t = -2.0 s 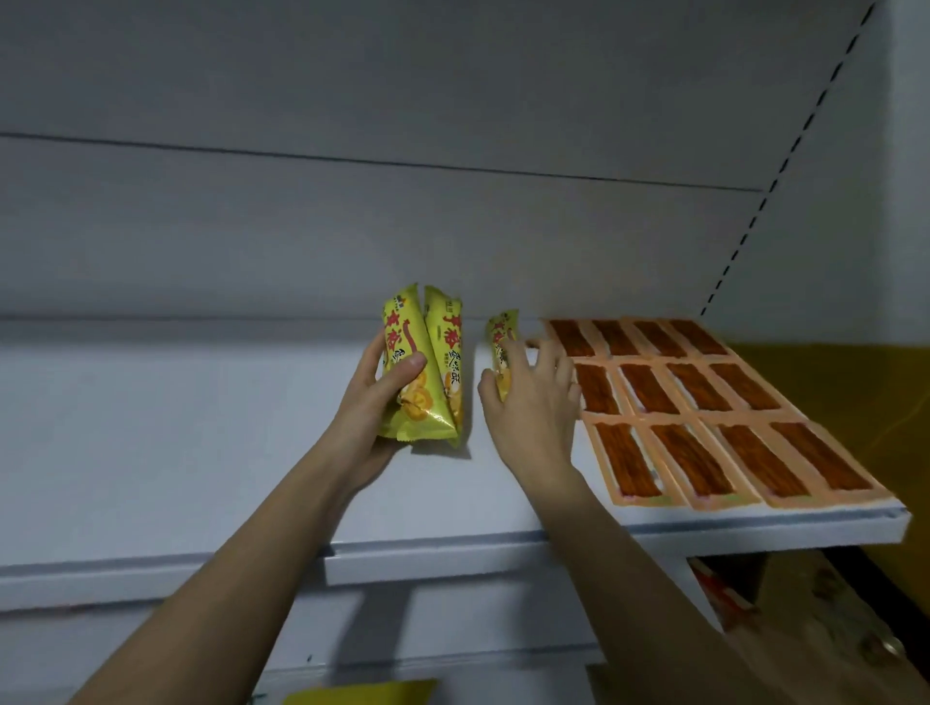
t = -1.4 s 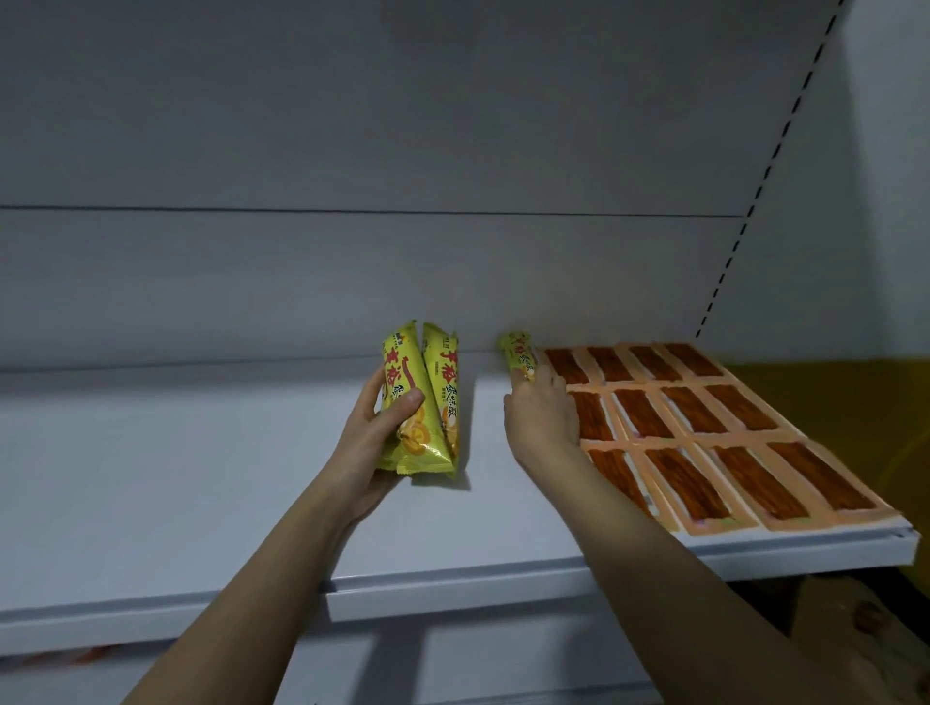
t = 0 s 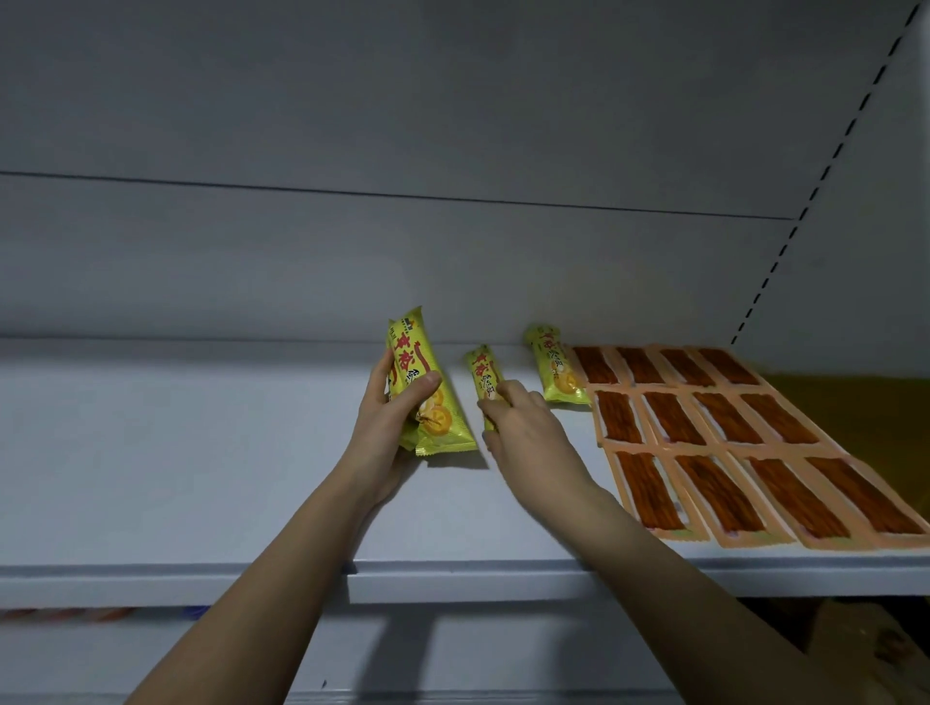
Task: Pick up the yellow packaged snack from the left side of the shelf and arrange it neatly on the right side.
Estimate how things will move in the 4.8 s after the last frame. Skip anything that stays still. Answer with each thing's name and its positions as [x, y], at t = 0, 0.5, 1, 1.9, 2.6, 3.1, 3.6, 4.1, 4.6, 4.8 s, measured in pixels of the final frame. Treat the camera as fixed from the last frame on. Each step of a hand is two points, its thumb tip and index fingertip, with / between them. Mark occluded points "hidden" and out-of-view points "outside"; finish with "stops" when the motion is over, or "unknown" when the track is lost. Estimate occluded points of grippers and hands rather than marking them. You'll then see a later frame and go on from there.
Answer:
yellow snack bar packet: [487, 385] [518, 360] [519, 360] [519, 360] [519, 360] [522, 359] [528, 354] stops
yellow snack bar packet: [426, 385] [433, 390] [427, 381] [487, 360] [489, 370] [493, 368] [497, 369] stops
yellow snack bar packet: hidden hidden [389, 372] [394, 373] [456, 370] [462, 359] [463, 357] [464, 356] [470, 362] [470, 363]
left hand: [441, 378]/[414, 346] [448, 384]/[422, 345] [413, 357]/[395, 333] [400, 371]/[411, 363] [437, 356]/[437, 354] [495, 374]/[493, 346] [511, 414]/[502, 362] [519, 399]/[515, 355] [496, 382]/[503, 363] [509, 402]/[507, 361]
right hand: [494, 426]/[478, 401] [517, 394]/[509, 378] [425, 394]/[437, 364] [486, 393]/[483, 369] [535, 367]/[542, 352] [525, 369]/[528, 356] [525, 371]/[527, 355] [536, 383]/[534, 358] [537, 373]/[535, 366] [536, 373]/[533, 365]

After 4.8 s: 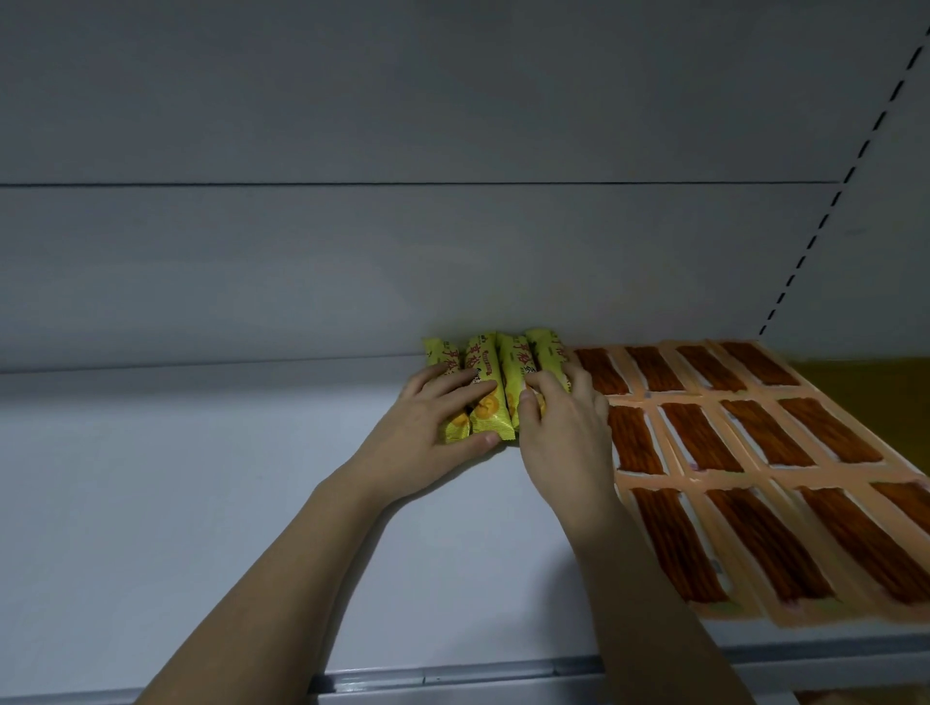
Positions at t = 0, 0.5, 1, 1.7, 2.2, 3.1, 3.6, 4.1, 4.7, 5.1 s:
left hand: [496, 434]/[494, 377] [505, 431]/[498, 364] [493, 420]/[493, 364] [503, 437]/[508, 383] [488, 408]/[487, 368] unknown
right hand: [528, 391]/[525, 380] [520, 397]/[520, 368] [535, 383]/[560, 354] [565, 394]/[563, 364] [547, 375]/[544, 355] unknown

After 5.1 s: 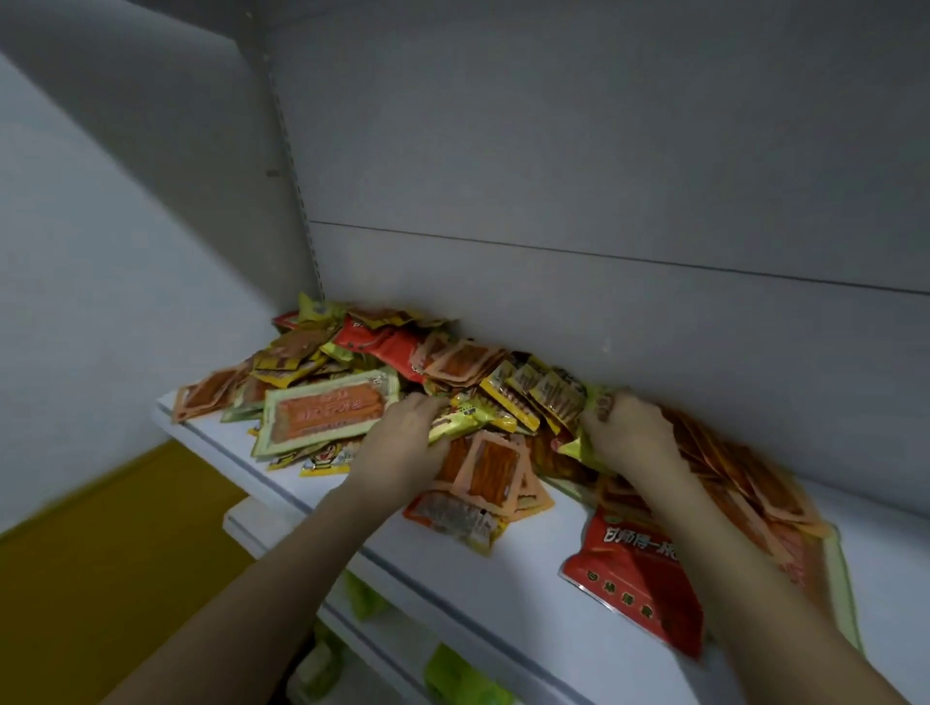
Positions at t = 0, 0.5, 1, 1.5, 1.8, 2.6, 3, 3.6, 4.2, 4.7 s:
yellow snack bar packet: [455, 419] [464, 411] [437, 387] [417, 381] [336, 379] [230, 323] [236, 327] [253, 350] [273, 360] [332, 335]
yellow snack bar packet: [589, 426] [577, 420] [520, 370] [433, 364] [352, 368] [235, 309] [239, 310] [257, 338] [282, 354] [339, 334]
yellow snack bar packet: [320, 310] [320, 310] [320, 310] [320, 310] [320, 310] [320, 310] [302, 282] [272, 313] [290, 321] [363, 313]
left hand: [449, 430]/[448, 393] [461, 418]/[461, 381] [457, 362]/[434, 340] [426, 360]/[413, 342] [339, 350]/[337, 341] [235, 303]/[248, 297] [237, 303]/[254, 300] [259, 330]/[267, 318] [284, 340]/[285, 319] [343, 324]/[345, 297]
right hand: [585, 408]/[608, 411] [566, 421]/[596, 403] [513, 372]/[536, 347] [427, 375]/[449, 339] [342, 379]/[366, 343] [318, 294]/[326, 286] [297, 285]/[300, 276] [304, 339]/[257, 320] [282, 334]/[303, 289] [364, 302]/[375, 263]

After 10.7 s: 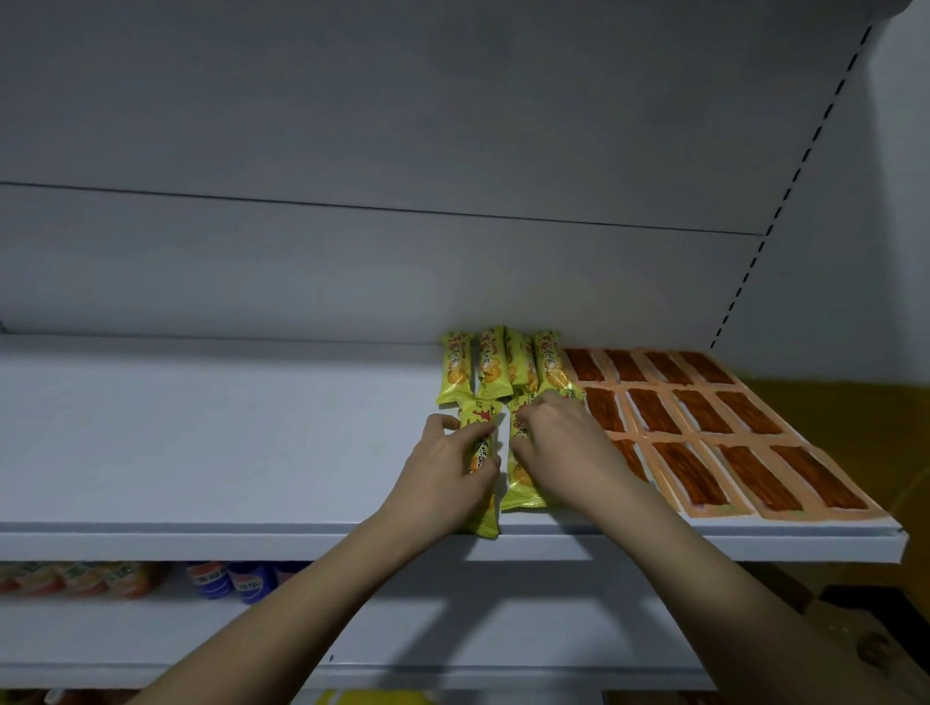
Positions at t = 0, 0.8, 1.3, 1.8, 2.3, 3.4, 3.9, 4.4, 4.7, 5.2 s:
yellow snack bar packet: [552, 365] [553, 356] [546, 348] [546, 344] [550, 361] [550, 353] [553, 360] stops
yellow snack bar packet: [456, 368] [456, 368] [456, 368] [454, 348] [453, 352] [455, 351] [459, 351] [460, 350] [456, 362] [469, 357]
left hand: [494, 453]/[494, 415] [496, 396]/[489, 372] [494, 381]/[498, 364] [495, 370]/[496, 367] [510, 377]/[513, 355] [515, 377]/[510, 354] [511, 374]/[529, 354] [515, 368]/[525, 345] [458, 364]/[445, 350] [466, 366]/[473, 354]
right hand: [512, 432]/[519, 417] [556, 369]/[552, 379] [511, 370]/[518, 365] [521, 364]/[523, 351] [551, 360]/[561, 359] [524, 358]/[537, 358] [545, 359]/[552, 344] [548, 353]/[556, 342] [572, 356]/[570, 355] [582, 370]/[580, 362]

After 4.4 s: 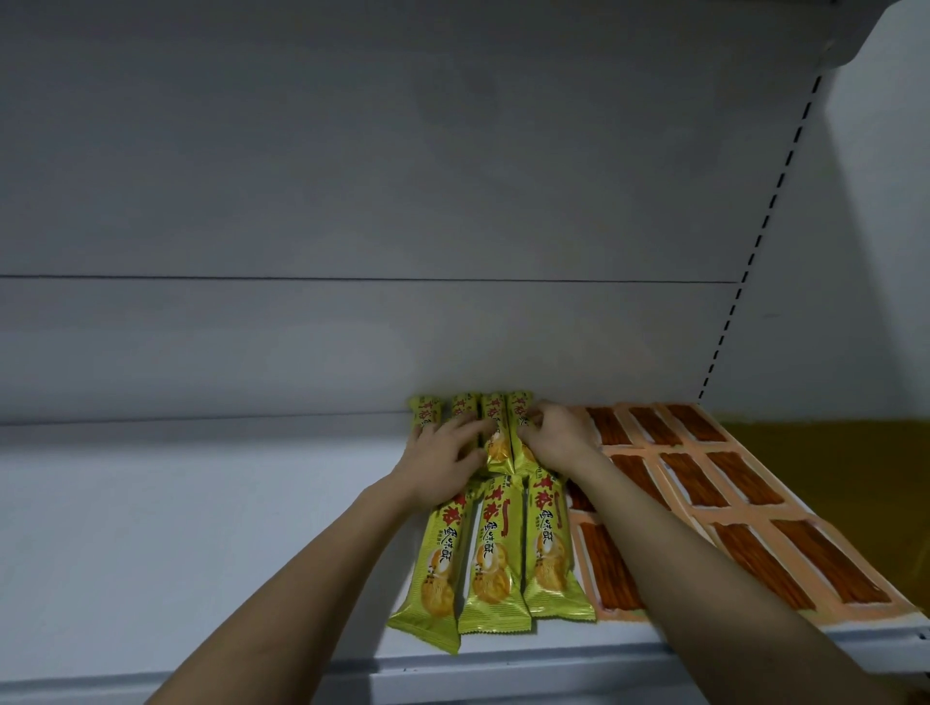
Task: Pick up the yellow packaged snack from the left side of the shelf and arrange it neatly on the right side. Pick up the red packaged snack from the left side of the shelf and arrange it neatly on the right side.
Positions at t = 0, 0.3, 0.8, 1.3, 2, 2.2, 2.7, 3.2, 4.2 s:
yellow snack bar packet: [424, 424] [422, 436] [430, 437] [430, 447] [430, 447] [430, 447] [430, 447] [430, 447] hidden
yellow snack bar packet: [437, 567] [437, 567] [437, 567] [462, 574] [479, 578] [472, 575] [478, 581] [482, 578] hidden
yellow snack bar packet: [496, 555] [496, 555] [496, 555] [496, 555] [516, 553] [519, 553] [523, 554] [517, 552] hidden
yellow snack bar packet: [549, 547] [549, 547] [549, 547] [555, 552] [569, 561] [569, 559] [567, 549] [560, 545] hidden
left hand: [482, 443]/[494, 415] [422, 440]/[409, 423] [426, 448]/[434, 432] [481, 534]/[486, 504] [521, 568]/[484, 504] [510, 558]/[479, 505] [523, 561]/[512, 501] [518, 548]/[506, 489] outside
right hand: [520, 423]/[530, 408] [544, 427]/[543, 424] [553, 448]/[551, 436] [534, 531]/[533, 486] [503, 534]/[506, 508] [511, 536]/[511, 513] [559, 519]/[556, 492] [550, 517]/[549, 489] outside

